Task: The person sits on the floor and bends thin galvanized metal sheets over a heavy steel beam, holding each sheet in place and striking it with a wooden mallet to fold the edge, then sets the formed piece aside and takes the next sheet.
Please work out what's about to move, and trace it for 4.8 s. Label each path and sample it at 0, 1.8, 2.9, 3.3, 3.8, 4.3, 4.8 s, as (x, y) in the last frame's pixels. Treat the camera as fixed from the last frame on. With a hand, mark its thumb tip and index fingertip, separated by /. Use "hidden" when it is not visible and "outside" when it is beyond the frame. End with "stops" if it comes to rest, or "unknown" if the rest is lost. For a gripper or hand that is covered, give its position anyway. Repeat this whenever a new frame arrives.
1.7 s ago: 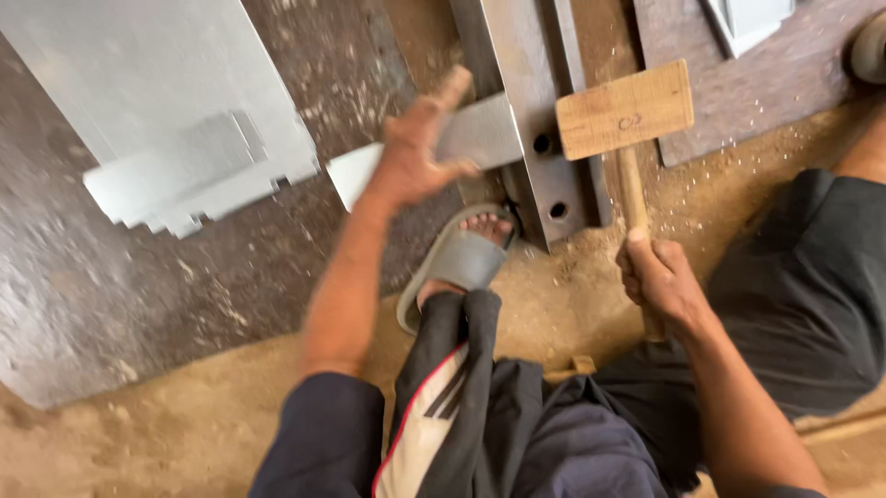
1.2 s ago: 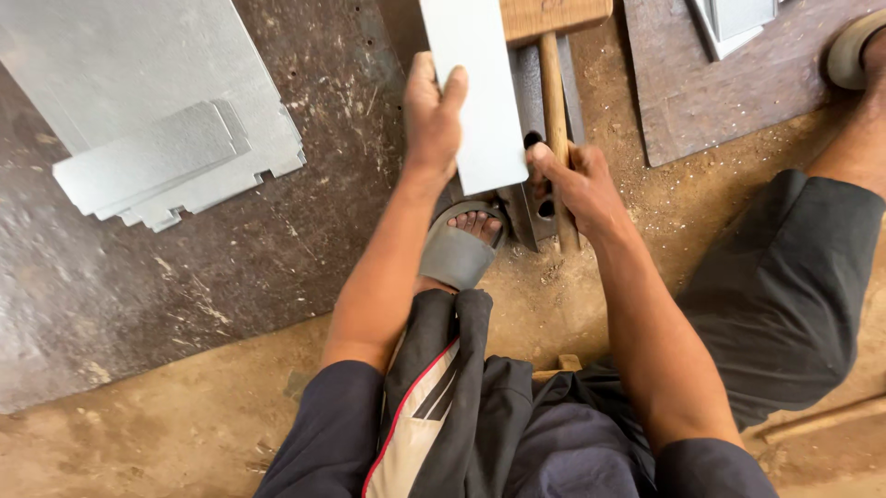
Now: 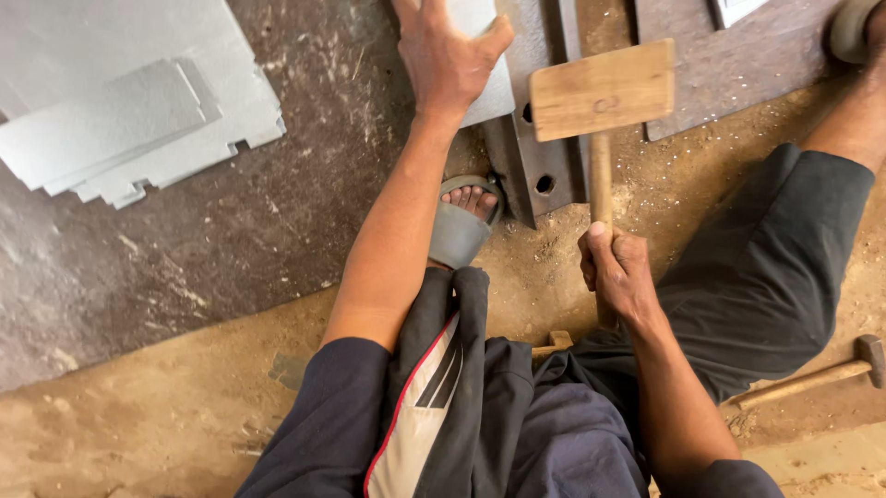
wooden mallet: (601, 111) (610, 100) outside outside outside outside outside
narrow galvanized metal strip: (469, 30) (475, 30) (472, 59) (475, 55) stops
left hand: (500, 20)/outside (520, 15)/outside (508, 39)/outside (510, 31)/outside stops
right hand: (594, 221)/(588, 255) (603, 206)/(597, 245) (589, 89)/(579, 136) (612, 77)/(592, 123) (610, 102)/(593, 140) (636, 73)/(608, 117) (626, 51)/(610, 85)

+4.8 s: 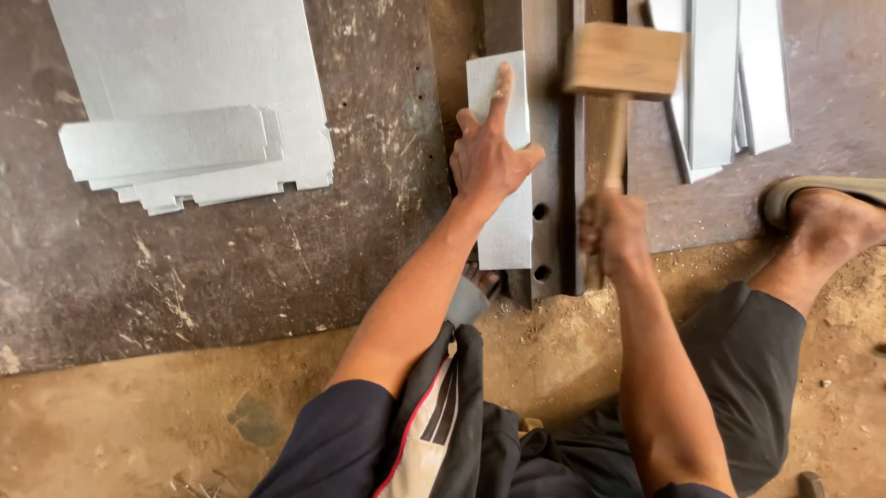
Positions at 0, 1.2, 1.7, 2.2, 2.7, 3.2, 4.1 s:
wooden mallet: (622, 79) (768, 142) (698, 130) (572, 197) (684, 256) (744, 237) (671, 71)
narrow galvanized metal strip: (500, 160) (489, 127) (492, 130) (493, 140) (494, 149) (490, 146) (491, 129)
left hand: (532, 153)/(502, 67) (501, 139)/(493, 104) (505, 144)/(496, 106) (500, 139)/(495, 104) (498, 141)/(490, 110) (504, 146)/(491, 107) (507, 142)/(496, 105)
right hand: (614, 186)/(600, 207) (618, 228)/(597, 243) (613, 266)/(590, 292) (592, 313)/(579, 337) (593, 346)/(581, 362) (604, 313)/(587, 325) (602, 188)/(583, 215)

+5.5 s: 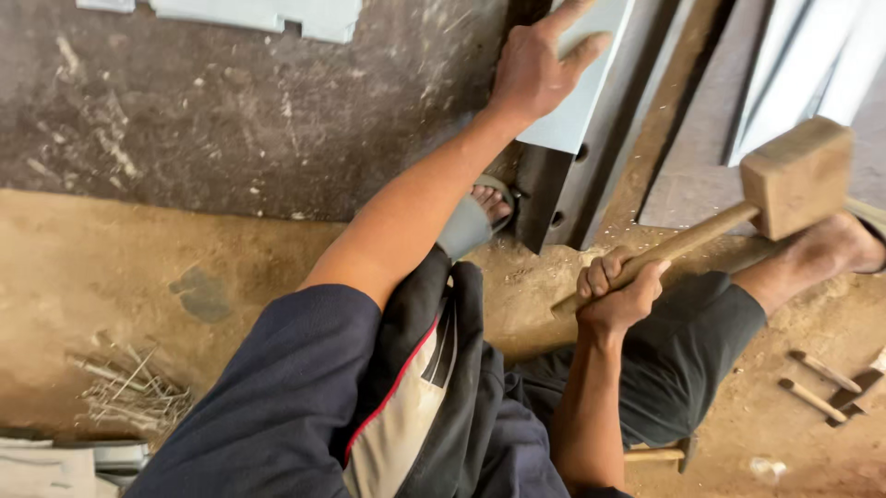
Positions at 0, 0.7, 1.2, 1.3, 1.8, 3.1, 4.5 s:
wooden mallet: (781, 188) (647, 146) (593, 146) (594, 144) (629, 136) (773, 155) (598, 111)
narrow galvanized metal strip: (579, 53) (555, 67) (540, 64) (541, 53) (539, 78) (537, 80) (521, 35)
left hand: (610, 36)/outside (570, 93)/(574, 35) (559, 87)/(556, 18) (563, 57)/outside (565, 71)/outside (560, 76)/outside (479, 61)/(495, 79)
right hand: (643, 260)/(611, 270) (600, 247)/(577, 261) (557, 249)/(544, 282) (557, 245)/(544, 281) (586, 237)/(560, 256) (635, 188)/(598, 208) (550, 205)/(526, 236)

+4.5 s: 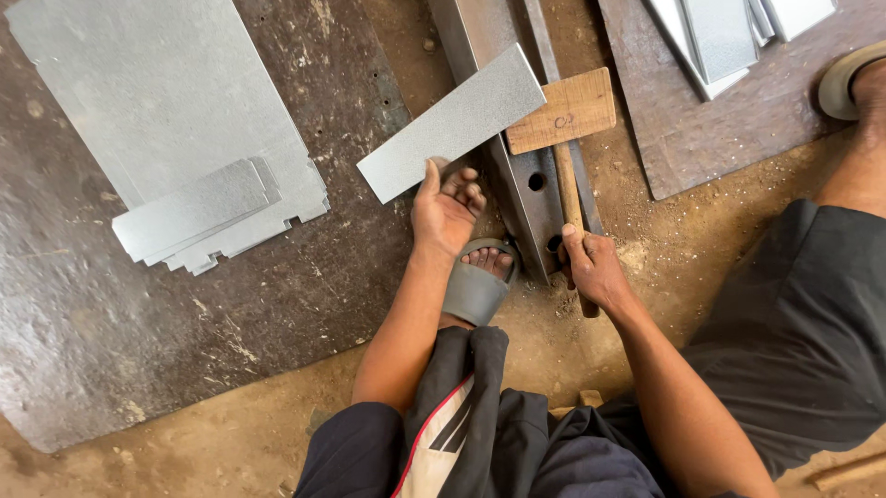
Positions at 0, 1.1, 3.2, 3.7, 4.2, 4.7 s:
wooden mallet: (561, 127) (547, 60) (688, 157) (555, 103) (569, 35) outside
narrow galvanized metal strip: (451, 123) (494, 114) (481, 129) (479, 148) (484, 131) (485, 132)
left hand: (431, 160)/(454, 162) (544, 139)/(478, 69) (510, 112)/(462, 78) (528, 168)/(457, 109) (516, 126)/(453, 54) (515, 128)/(454, 55)
right hand: (568, 225)/(568, 262) (539, 178)/(544, 203) (635, 274)/(624, 306) (534, 227)/(552, 247) (585, 153)/(581, 197) (596, 154)/(595, 182)

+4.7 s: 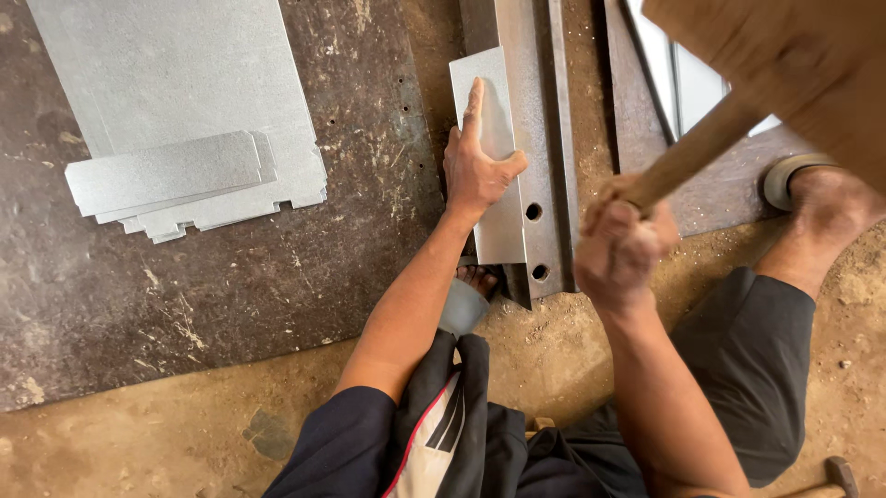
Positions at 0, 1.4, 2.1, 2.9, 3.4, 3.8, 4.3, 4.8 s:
wooden mallet: (775, 76) (568, 62) (568, 115) (564, 85) (776, 207) (576, 207) (669, 184) (765, 120)
narrow galvanized metal strip: (489, 156) (490, 154) (486, 155) (487, 131) (490, 145) (490, 152) (487, 144) (485, 141)
left hand: (516, 159)/(475, 80) (521, 155)/(477, 77) (522, 204)/(487, 118) (509, 227)/(488, 127) stops
right hand: (605, 195)/(593, 220) (601, 174)/(590, 211) (520, 234)/(533, 252) (582, 212)/(584, 249) (618, 288)/(604, 297) (591, 321)/(580, 354) (584, 294)/(578, 311) (622, 222)/(595, 249)

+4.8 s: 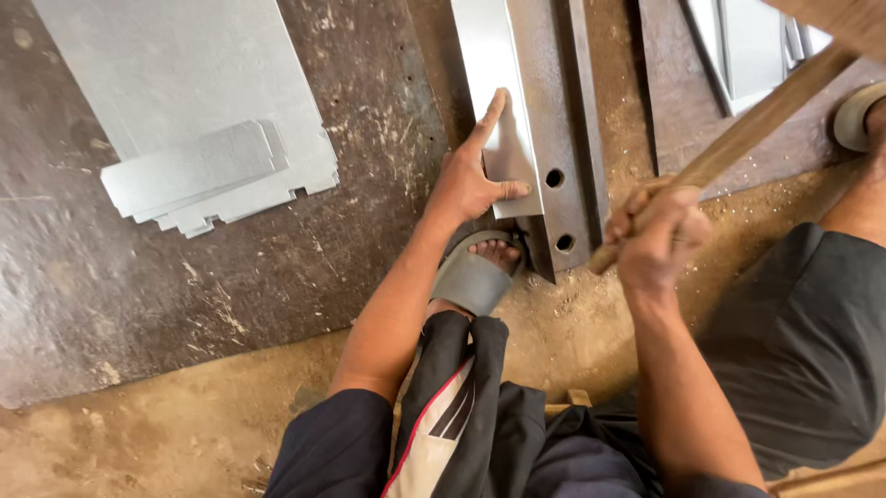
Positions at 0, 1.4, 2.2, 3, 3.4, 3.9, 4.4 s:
wooden mallet: (833, 44) (751, 50) (782, 166) (606, 195) (796, 195) (820, 243) (722, 164)
narrow galvanized metal strip: (498, 105) (496, 107) (501, 122) (491, 121) (510, 121) (514, 114) (517, 117)
left hand: (529, 196)/(498, 86) (529, 194)/(494, 88) (523, 190)/(488, 90) (512, 189)/(480, 136) (513, 164)/(505, 137) (521, 148)/(510, 119) (522, 148)/(513, 120)
right hand: (655, 182)/(625, 215) (627, 177)/(608, 208) (658, 260)/(625, 285) (608, 303)/(604, 336) (643, 284)/(637, 306) (611, 236)/(615, 266) (646, 311)/(634, 327)

